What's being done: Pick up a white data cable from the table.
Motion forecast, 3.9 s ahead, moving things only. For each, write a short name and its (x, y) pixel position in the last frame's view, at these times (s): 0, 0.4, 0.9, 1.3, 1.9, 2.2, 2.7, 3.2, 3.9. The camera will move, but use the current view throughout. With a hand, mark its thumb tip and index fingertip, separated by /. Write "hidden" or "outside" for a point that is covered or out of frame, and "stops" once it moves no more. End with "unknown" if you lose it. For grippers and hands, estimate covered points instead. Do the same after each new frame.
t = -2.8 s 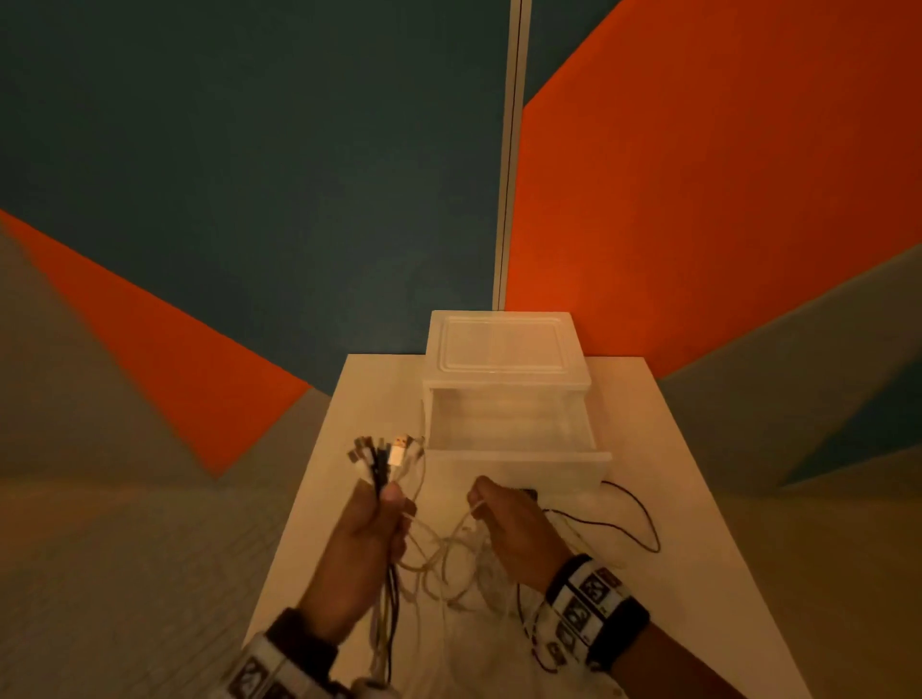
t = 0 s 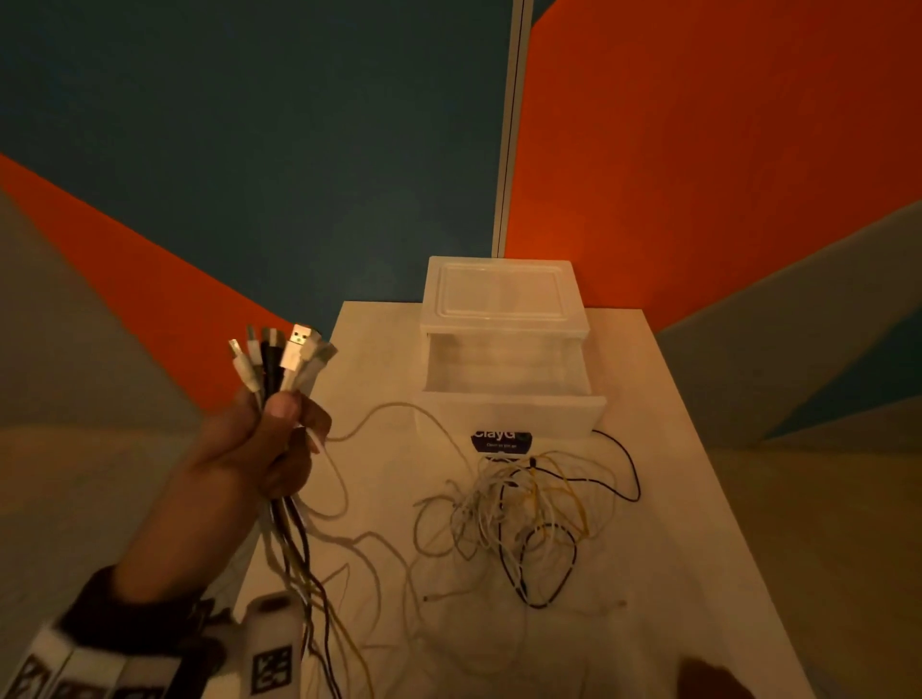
bundle of data cables: hidden (345, 425) (333, 397) (378, 437) (292, 424) (273, 392) (412, 396) (401, 396) (403, 410)
white data cable: hidden (378, 570) (416, 586) (429, 609) hidden hidden hidden hidden hidden
white data cable: hidden hidden hidden hidden (465, 519) (485, 446) (466, 393) (437, 420) (526, 468)

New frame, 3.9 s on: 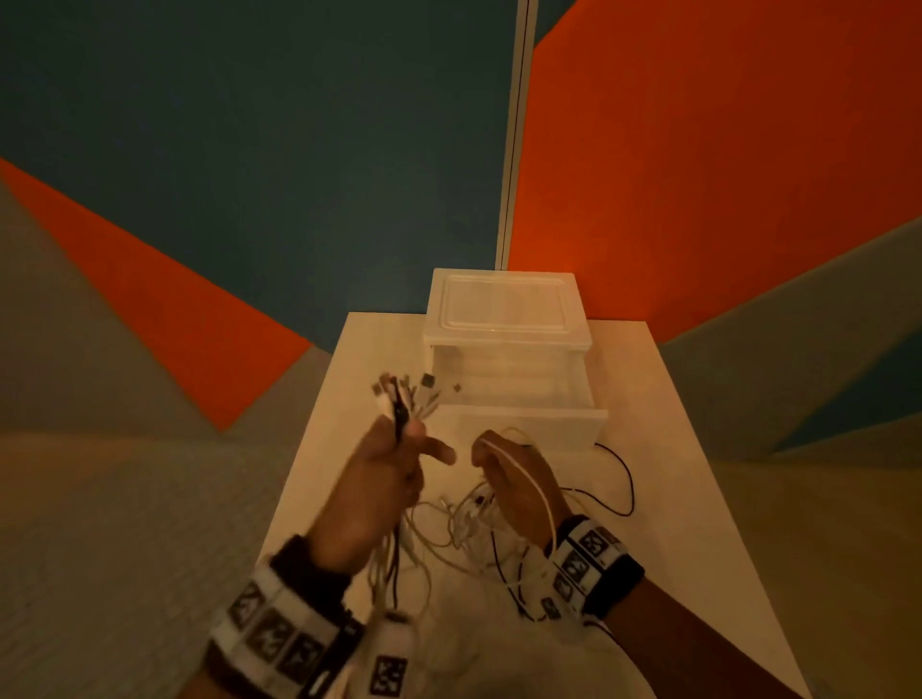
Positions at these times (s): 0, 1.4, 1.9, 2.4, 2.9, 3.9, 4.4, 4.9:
bundle of data cables: (403, 425) hidden (453, 441) (418, 421) (391, 420) (399, 410) (374, 399) (342, 384)
white data cable: (526, 483) (449, 450) (489, 475) (465, 419) (447, 432) (463, 428) hidden hidden
right hand: (485, 455)/(473, 464) (514, 487)/(514, 502) (485, 480)/(471, 476) (479, 491)/(471, 489) (476, 498)/(480, 486) (466, 492)/(444, 470) unknown

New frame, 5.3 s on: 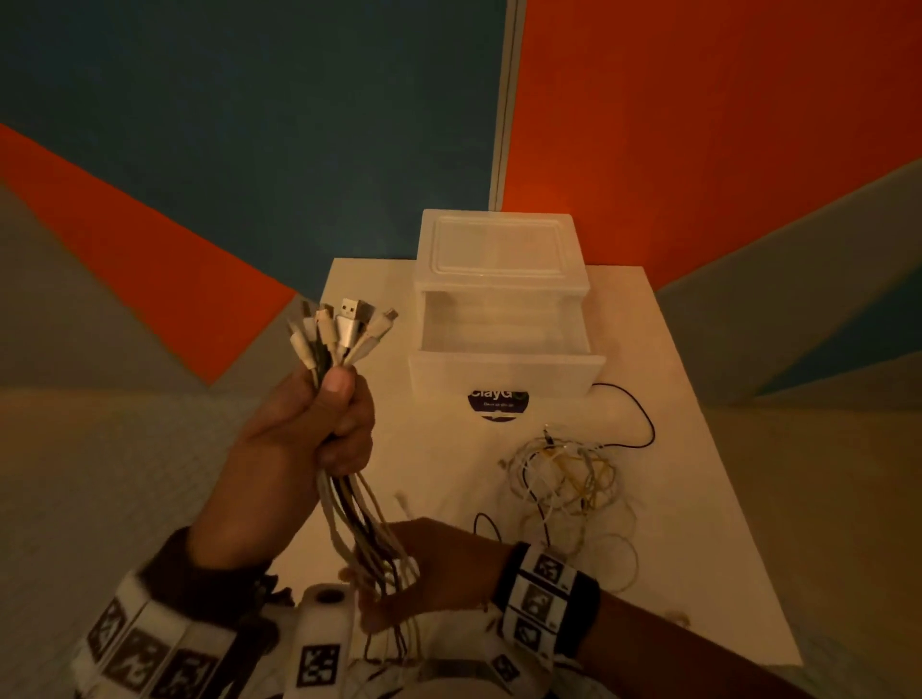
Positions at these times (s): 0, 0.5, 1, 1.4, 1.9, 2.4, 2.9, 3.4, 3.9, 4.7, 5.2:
bundle of data cables: (333, 378) (254, 400) (195, 396) (209, 371) (206, 371) (274, 361) (402, 360) (423, 368) (121, 224) (433, 367) (357, 300)
white data cable: hidden (414, 525) (414, 525) (428, 523) (443, 520) (490, 392) (458, 382) (438, 417) (408, 415) (477, 412) (449, 371)
left hand: (347, 371)/(347, 413) (266, 393)/(285, 423) (210, 388)/(211, 428) (216, 363)/(215, 401) (214, 361)/(206, 402) (283, 350)/(280, 373) (414, 350)/(424, 360) (436, 356)/(443, 381) (161, 214)/(197, 229) (444, 361)/(442, 364) (361, 287)/(373, 302)
right hand: (371, 612)/(354, 575) (435, 673)/(383, 592) (450, 562)/(443, 534) (446, 519)/(450, 536) (463, 561)/(459, 525) (507, 396)/(493, 406) (467, 409)/(459, 420) (444, 430)/(442, 443) (526, 454)/(523, 468) (473, 436)/(469, 457) (520, 448)/(516, 467)

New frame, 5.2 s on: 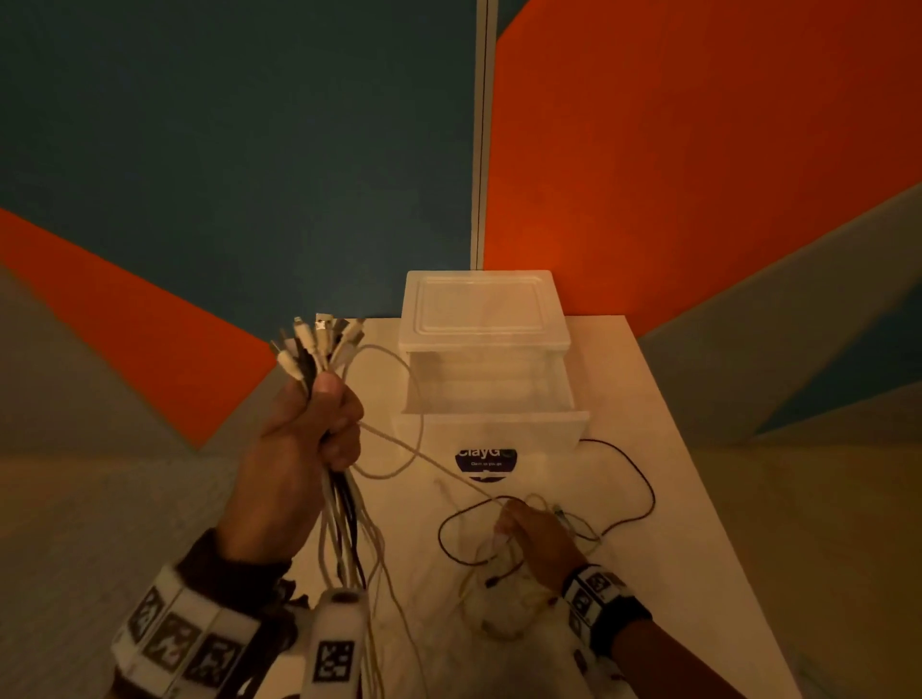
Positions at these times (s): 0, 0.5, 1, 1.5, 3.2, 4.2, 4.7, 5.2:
bundle of data cables: (323, 389) (387, 420) (449, 436) (352, 412) (331, 454) (295, 516) (347, 466) (405, 456)
white data cable: (418, 454) (449, 461) (509, 496) (438, 443) hidden hidden hidden hidden
white data cable: hidden hidden hidden hidden (484, 594) (507, 605) (506, 462) (434, 481)
black data cable: (576, 526) (514, 510) (583, 520) (489, 512) (503, 517) stops
yellow data cable: (504, 605) (516, 565) (496, 579) (445, 544) (455, 576) stops
left hand: (328, 375)/(339, 391) (395, 412)/(402, 436) (461, 428)/(478, 470) (359, 402)/(370, 415) (342, 441)/(342, 483) (302, 512)/(306, 541) (355, 454)/(375, 479) (413, 451)/(444, 435)
right hand: (506, 515)/(503, 536) (509, 470)/(494, 483) (464, 483)/(446, 483) (489, 517)/(489, 514) (544, 612)/(541, 564) outside/(508, 678) (499, 457)/(498, 466) (420, 443)/(420, 444)

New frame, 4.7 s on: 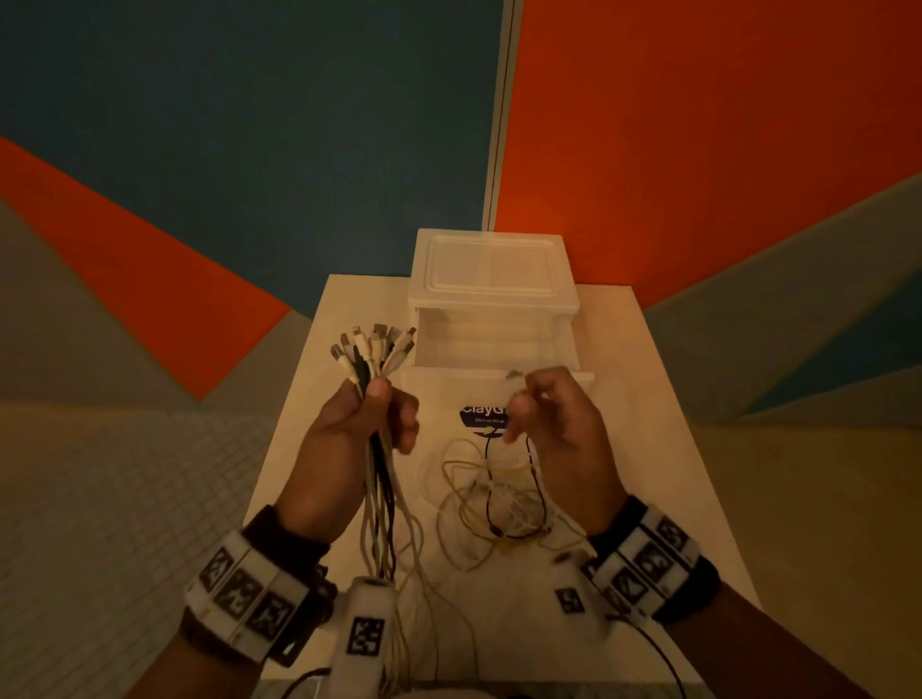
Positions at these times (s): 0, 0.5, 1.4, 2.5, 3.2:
bundle of data cables: (373, 392) (430, 386) (349, 361) (225, 303) (465, 382)
white data cable: (526, 396) (457, 411) (419, 388) (379, 388) (493, 418)
left hand: (382, 381)/(400, 406) (437, 383)/(468, 368) (360, 353)/(373, 367) (237, 288)/(244, 298) (479, 376)/(478, 390)
right hand: (519, 392)/(518, 400) (446, 373)/(446, 373) (500, 397)/(498, 421) (540, 457)/(533, 472) (499, 419)/(503, 439)

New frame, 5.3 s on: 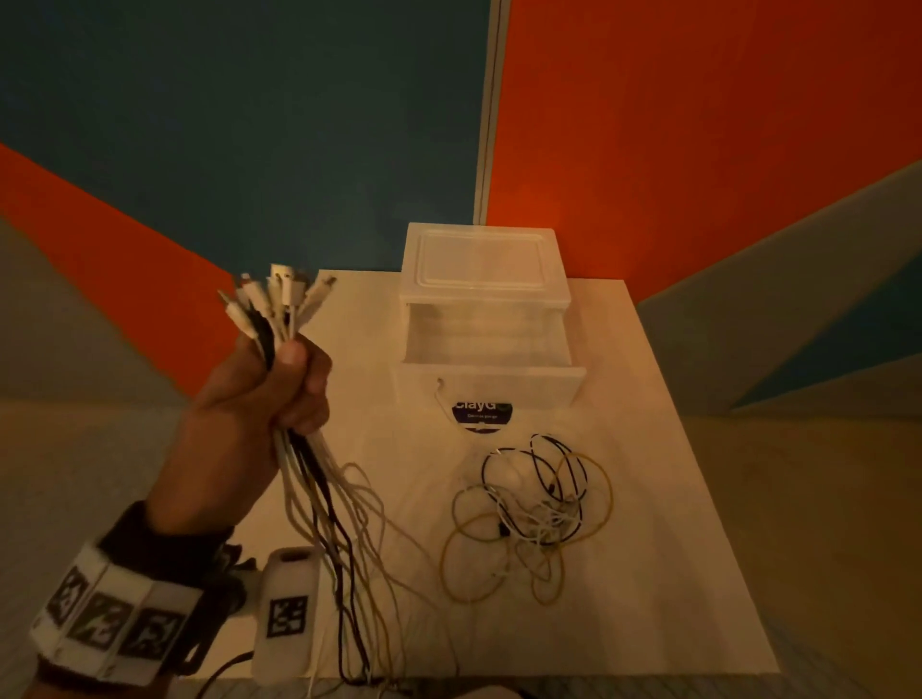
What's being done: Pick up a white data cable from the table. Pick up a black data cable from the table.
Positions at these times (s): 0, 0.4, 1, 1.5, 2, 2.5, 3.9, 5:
bundle of data cables: (282, 353) (376, 404) (299, 376) (310, 421) (318, 409) (388, 389) (387, 372) (424, 391)
white data cable: (483, 444) (483, 444) (483, 444) (439, 411) (437, 396) (410, 350) (435, 363) (485, 385)
left hand: (297, 348)/(305, 369) (391, 399)/(385, 425) (318, 371)/(322, 401) (324, 423)/(326, 440) (335, 407)/(332, 422) (381, 363)/(407, 399) (398, 364)/(397, 381) (444, 385)/(444, 401)
right hand: (801, 666)/(805, 673) (424, 565)/(419, 464) (396, 687)/(404, 683) (470, 463)/(456, 453) (462, 420)/(447, 416) (460, 418)/(440, 399) (434, 434)/(436, 464) (450, 469)/(455, 492)

